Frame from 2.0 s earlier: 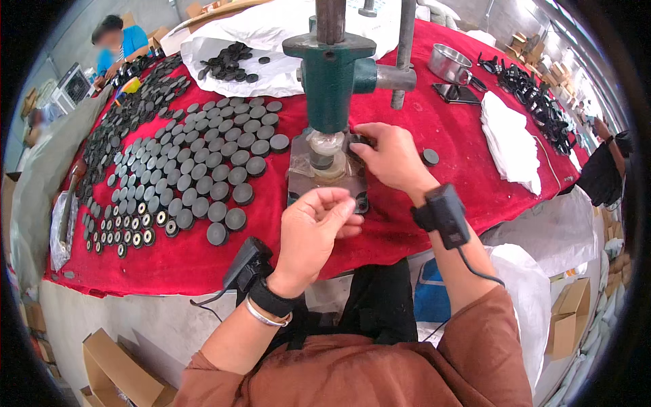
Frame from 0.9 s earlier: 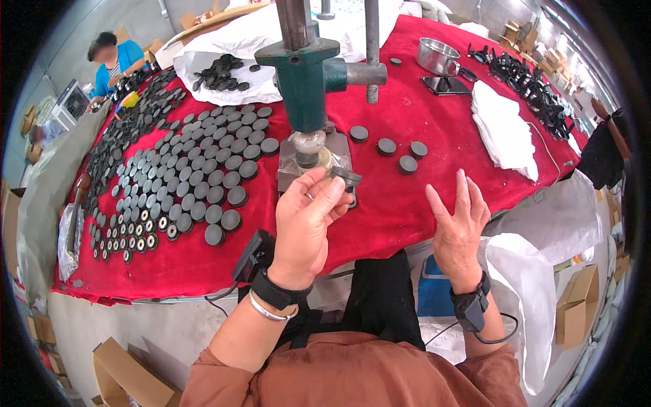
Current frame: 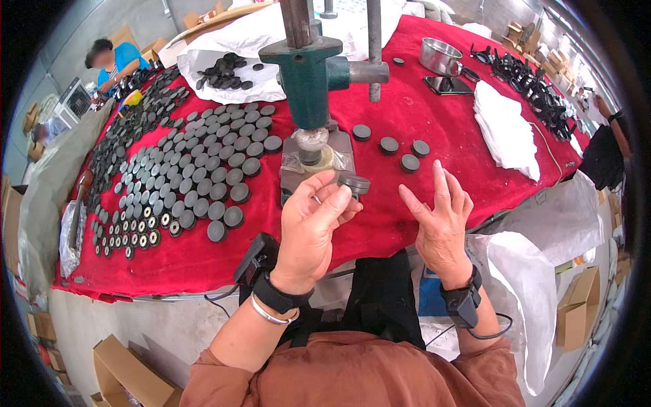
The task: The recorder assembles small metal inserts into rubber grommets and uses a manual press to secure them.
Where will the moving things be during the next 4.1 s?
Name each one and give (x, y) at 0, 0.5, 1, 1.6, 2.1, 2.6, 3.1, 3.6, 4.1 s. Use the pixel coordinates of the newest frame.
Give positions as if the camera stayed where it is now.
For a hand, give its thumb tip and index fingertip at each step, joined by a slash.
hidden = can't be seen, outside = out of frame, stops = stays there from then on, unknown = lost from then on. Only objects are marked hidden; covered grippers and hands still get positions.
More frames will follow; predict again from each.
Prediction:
dark round rubber grommet: (354, 183) (372, 193) hidden hidden hidden hidden hidden hidden hidden
dark round rubber grommet: (310, 156) (310, 156) (306, 157) (309, 157) (288, 180) (357, 211) (370, 180) (382, 151) (372, 158)
left hand: (337, 188)/(336, 174) (360, 201)/(358, 191) (314, 170)/(295, 153) (319, 164)/(307, 151) (300, 190)/(284, 175) (367, 224)/(355, 199) (383, 190)/(369, 157) (234, 226)/(221, 211) (241, 237)/(224, 217)
right hand: (426, 213)/(404, 188) (382, 197)/(369, 175) (348, 130)/(348, 117) (356, 134)/(358, 129) (370, 162)/(372, 148) (381, 172)/(385, 161) (393, 179)/(387, 162) (390, 156)/(393, 138) (431, 28)/(426, 40)

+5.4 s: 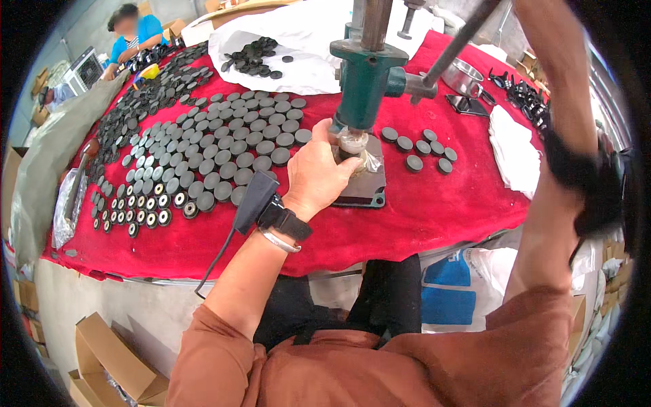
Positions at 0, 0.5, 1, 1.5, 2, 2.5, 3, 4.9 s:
press lever with red knob: (463, 37) (438, 157) (442, 30) (439, 33) (424, 52) (424, 52) (424, 52) (463, 53)
dark round rubber grommet: (347, 155) (342, 163) (336, 158) (341, 187) (353, 212) (365, 200) (364, 199) (439, 162)
left hand: (349, 162)/(319, 126) (274, 191)/(259, 172) (352, 167)/(337, 145) (326, 195)/(349, 174) (341, 213)/(361, 198) (349, 203)/(353, 193) (339, 201)/(351, 186) (350, 161)/(335, 123)
right hand: outside (442, 237)/(452, 219) unknown

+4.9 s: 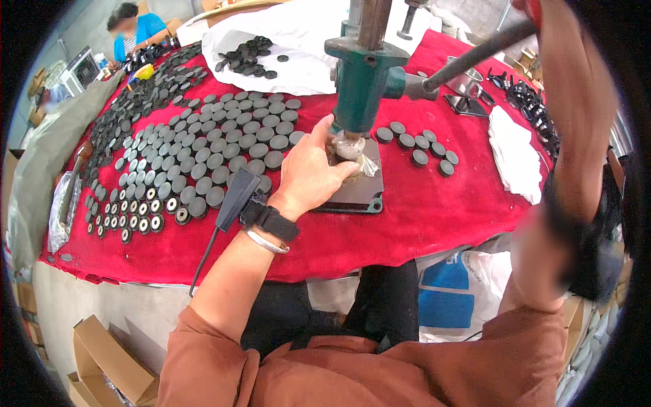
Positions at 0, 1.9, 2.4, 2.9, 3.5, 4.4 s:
press lever with red knob: (478, 55) (485, 66) (444, 153) (440, 35) (426, 45) (446, 149)
dark round rubber grommet: hidden (344, 159) (345, 161) (345, 161) (360, 151) (377, 147)
dark round rubber grommet: hidden hidden (274, 161) (279, 159) (334, 156) (346, 162)
left hand: (352, 164)/(337, 124) (341, 171)/(318, 130) (278, 186)/(261, 160) (284, 170)/(275, 156) (346, 165)/(324, 125) (308, 186)/(280, 140)
right hand: (556, 15)/(542, 14) (539, 6)/outside (450, 260)/(472, 250) unknown

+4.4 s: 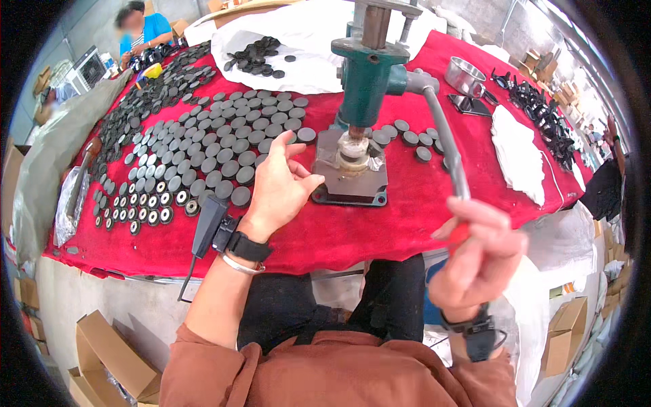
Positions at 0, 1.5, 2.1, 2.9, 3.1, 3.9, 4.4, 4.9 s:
press lever with red knob: (448, 142) (432, 41) stops
dark round rubber grommet: (352, 157) (373, 149) (383, 175) (374, 182) (383, 196) hidden hidden hidden
dark round rubber grommet: hidden (352, 152) (352, 152) (352, 152) (352, 152) (343, 155) (373, 167) (367, 171)
left hand: (315, 180)/(287, 135) (354, 207)/(351, 196) (379, 186)/(369, 165) (362, 187)/(355, 169) (377, 207)/(362, 175) (350, 164)/(337, 145) (306, 153)/(287, 133) (365, 187)/(356, 160)
right hand: (468, 230)/(486, 214) (371, 160)/(366, 147) (412, 199)/(418, 164) (436, 208)/(436, 181) (396, 202)/(386, 185) (385, 148)/(394, 136) (381, 168)/(373, 156) (391, 181)/(394, 155)

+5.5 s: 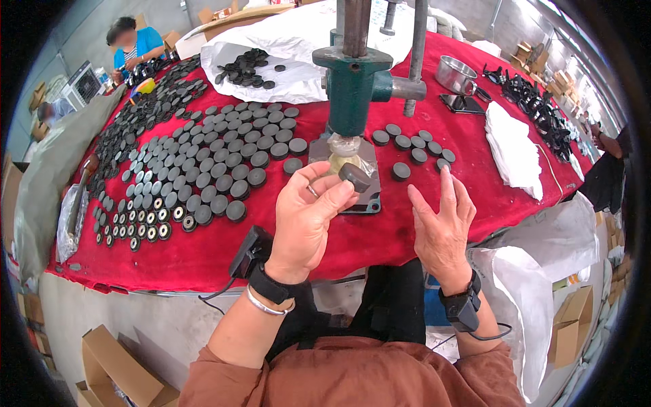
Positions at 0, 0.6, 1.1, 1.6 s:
dark round rubber grommet: (355, 177) (434, 172) stops
left hand: (338, 183)/(331, 165) (351, 196)/(349, 195) (330, 182)/(320, 175) (354, 169)/(342, 149)
right hand: (422, 214)/(414, 188) (422, 179)/(428, 166) (362, 168)/(371, 141) (480, 25)/(479, 27)

